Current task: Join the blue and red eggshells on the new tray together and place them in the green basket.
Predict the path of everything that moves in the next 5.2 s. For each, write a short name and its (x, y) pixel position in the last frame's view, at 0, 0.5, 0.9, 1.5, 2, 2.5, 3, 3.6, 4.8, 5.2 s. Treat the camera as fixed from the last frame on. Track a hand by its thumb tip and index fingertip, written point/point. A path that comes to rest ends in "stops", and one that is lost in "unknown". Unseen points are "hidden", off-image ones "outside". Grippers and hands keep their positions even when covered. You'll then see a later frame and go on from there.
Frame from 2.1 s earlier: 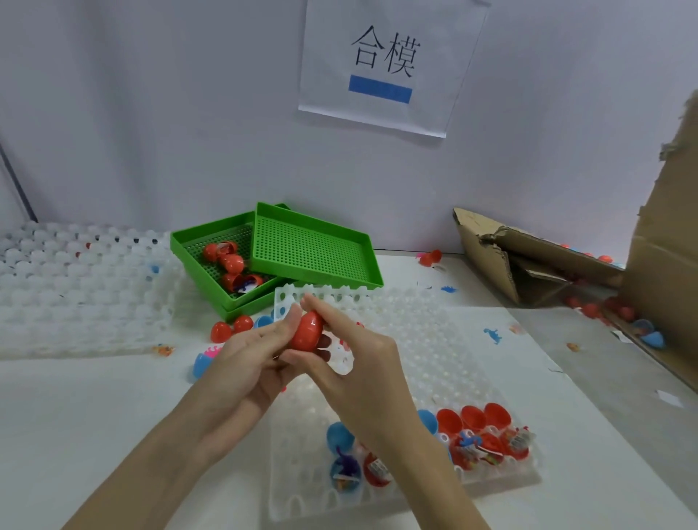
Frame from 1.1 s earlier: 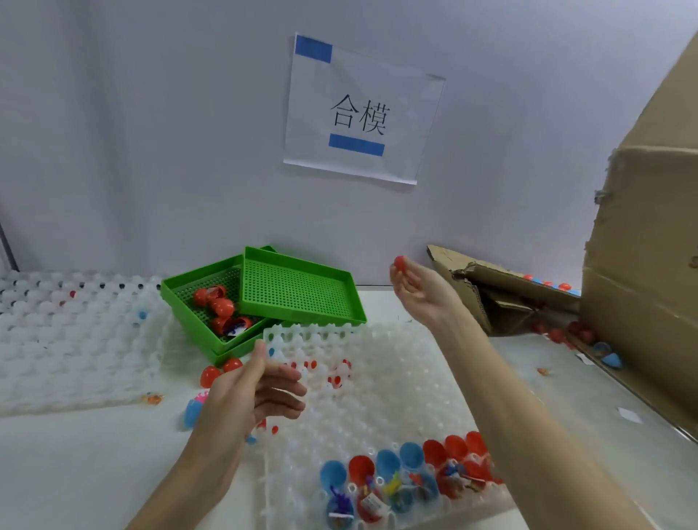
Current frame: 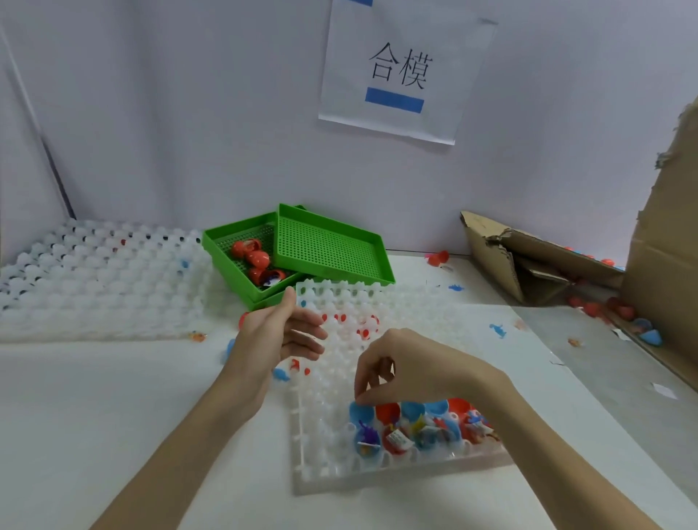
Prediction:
blue plastic eggshell: (364, 429) (342, 320) (338, 312) (333, 303) (330, 295) (324, 290) (336, 297) (324, 292) (456, 205) hidden
left hand: (293, 291)/(319, 325) (354, 339)/(336, 313) (333, 329)/(335, 305) (320, 311)/(328, 293) (323, 307)/(325, 286) (327, 306)/(318, 275) (320, 315)/(317, 288) (316, 295)/(323, 296) (281, 281)/(314, 312) (282, 281)/(314, 316)
right hand: (359, 396)/(358, 394) (360, 311)/(361, 315) (357, 300)/(353, 300) (344, 302)/(338, 291) (339, 299)/(335, 286) (334, 299)/(325, 276) (319, 312)/(323, 295) (329, 309)/(328, 264) (449, 207)/(446, 201) (448, 229)/(444, 222)

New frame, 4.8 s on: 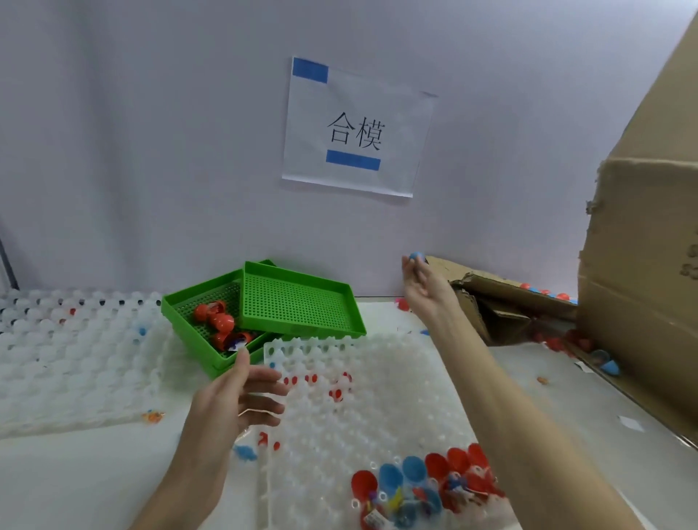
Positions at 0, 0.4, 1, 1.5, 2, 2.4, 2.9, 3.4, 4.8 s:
red plastic eggshell: (369, 500) (369, 500) (370, 507) (327, 402) (311, 385) (307, 384) (304, 379) (304, 378) (302, 374)
left hand: (245, 351)/(281, 379) (246, 350)/(281, 384) (253, 356)/(278, 389) (330, 422)/(315, 395) (300, 398)/(304, 380) (292, 387)/(299, 369) (293, 379)/(295, 367) (289, 371)/(301, 359) (307, 386)/(301, 352)
right hand: (411, 259)/(408, 252) (413, 278)/(409, 270) (354, 470)/(350, 460) (339, 387)/(346, 393) (323, 383)/(318, 365) (319, 382)/(312, 364) (315, 380)/(308, 363) (314, 377)/(309, 360) (321, 370)/(315, 352)

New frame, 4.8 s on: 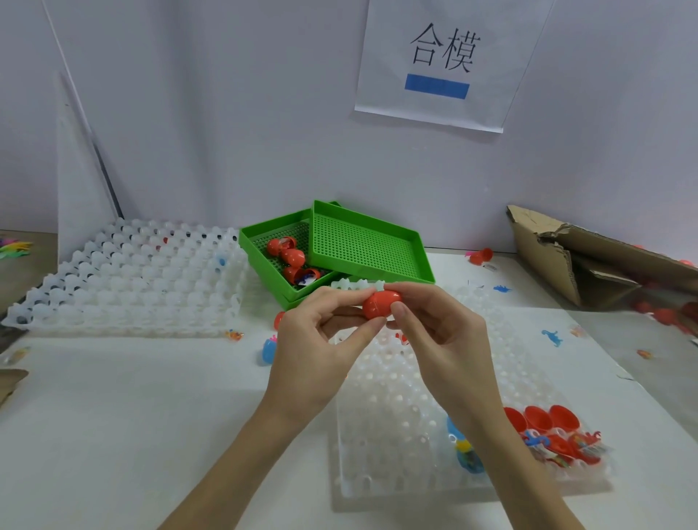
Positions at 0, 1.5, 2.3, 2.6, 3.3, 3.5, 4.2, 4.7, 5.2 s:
red plastic eggshell: (381, 305) (377, 299) (381, 304) (384, 311) (460, 227) (551, 187) hidden hidden hidden
blue plastic eggshell: (465, 448) (465, 448) (465, 448) (465, 448) (465, 448) (465, 448) (468, 443) (403, 352) (382, 334)
left hand: (380, 322)/(376, 287) (372, 311)/(367, 286) (380, 317)/(371, 301) (370, 306)/(380, 314) (345, 294)/(362, 311) (343, 296)/(360, 327) (338, 297)/(356, 331) (414, 384)/(399, 345) (385, 351)/(370, 320)
right hand: (396, 307)/(390, 288) (389, 316)/(387, 278) (374, 326)/(389, 275) (373, 325)/(379, 291) (455, 227)/(449, 226) (538, 188)/(521, 186) (451, 417)/(449, 404) (410, 335)/(419, 341) (397, 323)/(391, 314)

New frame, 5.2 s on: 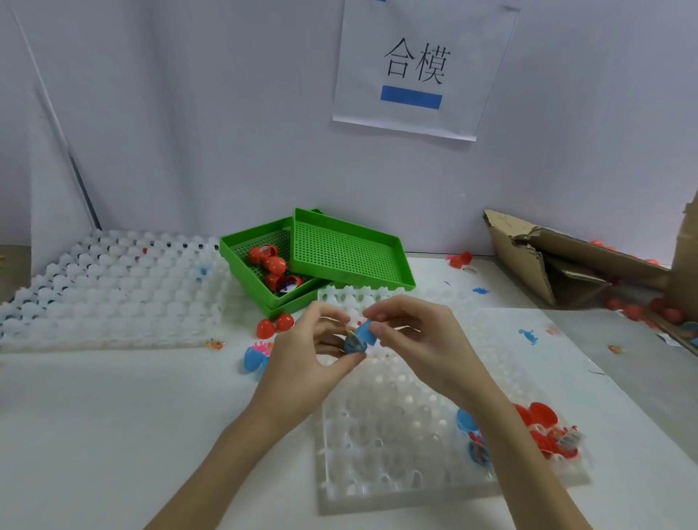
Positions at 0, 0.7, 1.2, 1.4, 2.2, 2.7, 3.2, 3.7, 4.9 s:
blue plastic eggshell: (360, 338) (362, 319) (354, 318) (354, 318) (346, 317) (349, 315) (349, 310) (354, 314) (359, 312)
left hand: (364, 354)/(349, 324) (356, 331)/(360, 308) (357, 330)/(344, 299) (358, 332)/(350, 306) (362, 329)/(341, 305) (338, 328)/(332, 314) (344, 327)/(337, 304) (342, 326)/(334, 305) (349, 304)/(369, 314)
right hand: (376, 327)/(369, 318) (380, 306)/(377, 309) (372, 306)/(368, 306) (372, 307)/(368, 305) (363, 313)/(356, 300) (334, 329)/(349, 298) (336, 325)/(351, 291) (348, 322)/(345, 304) (357, 324)/(356, 294)

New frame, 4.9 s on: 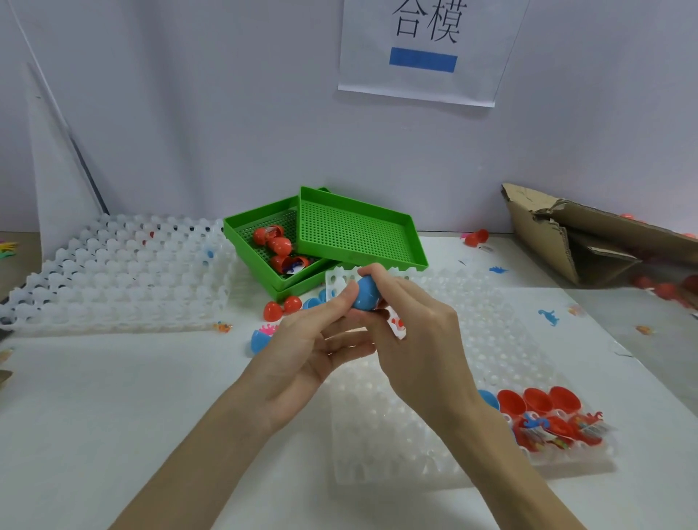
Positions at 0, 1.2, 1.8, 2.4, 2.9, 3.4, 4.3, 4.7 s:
blue plastic eggshell: (365, 293) (381, 273) hidden hidden (450, 231) hidden hidden hidden
blue plastic eggshell: (490, 401) (490, 401) (490, 401) (490, 401) (490, 401) (490, 401) (404, 337) (388, 307)
left hand: (355, 285)/(377, 295) (332, 276)/(346, 288) (308, 268)/(344, 311) (313, 276)/(342, 318) (312, 282)/(339, 322) (312, 278)/(340, 318) (415, 377)/(392, 327) (380, 333)/(368, 312)
right hand: (364, 306)/(363, 274) (367, 284)/(369, 256) (499, 197)/(487, 196) (446, 262)/(431, 248) (459, 222)/(460, 230) (478, 276)/(469, 278) (409, 323)/(417, 330) (414, 294)/(407, 297)

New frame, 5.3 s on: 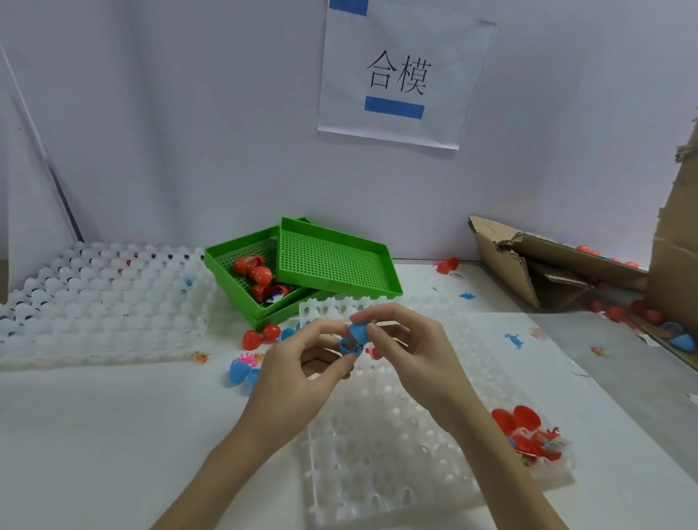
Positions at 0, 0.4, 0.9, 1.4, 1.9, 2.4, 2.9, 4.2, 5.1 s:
blue plastic eggshell: (354, 339) (343, 332) (343, 323) (341, 322) (352, 329) (344, 326) (338, 320) (536, 221) hidden
red plastic eggshell: (488, 439) (488, 439) (488, 439) (488, 439) (488, 439) (488, 439) (488, 439) (488, 439) (421, 374)
left hand: (351, 358)/(353, 333) (331, 338)/(335, 323) (341, 335)/(334, 305) (337, 328)/(337, 319) (342, 329)/(356, 331) (324, 311)/(358, 327) (323, 319)/(358, 325) (303, 311)/(327, 345) (386, 396)/(371, 358)
right hand: (370, 327)/(357, 321) (357, 333)/(346, 317) (361, 328)/(351, 311) (333, 347)/(343, 297) (347, 344)/(348, 307) (336, 344)/(345, 308) (335, 341)/(349, 297) (457, 230)/(439, 236) (417, 353)/(425, 349)

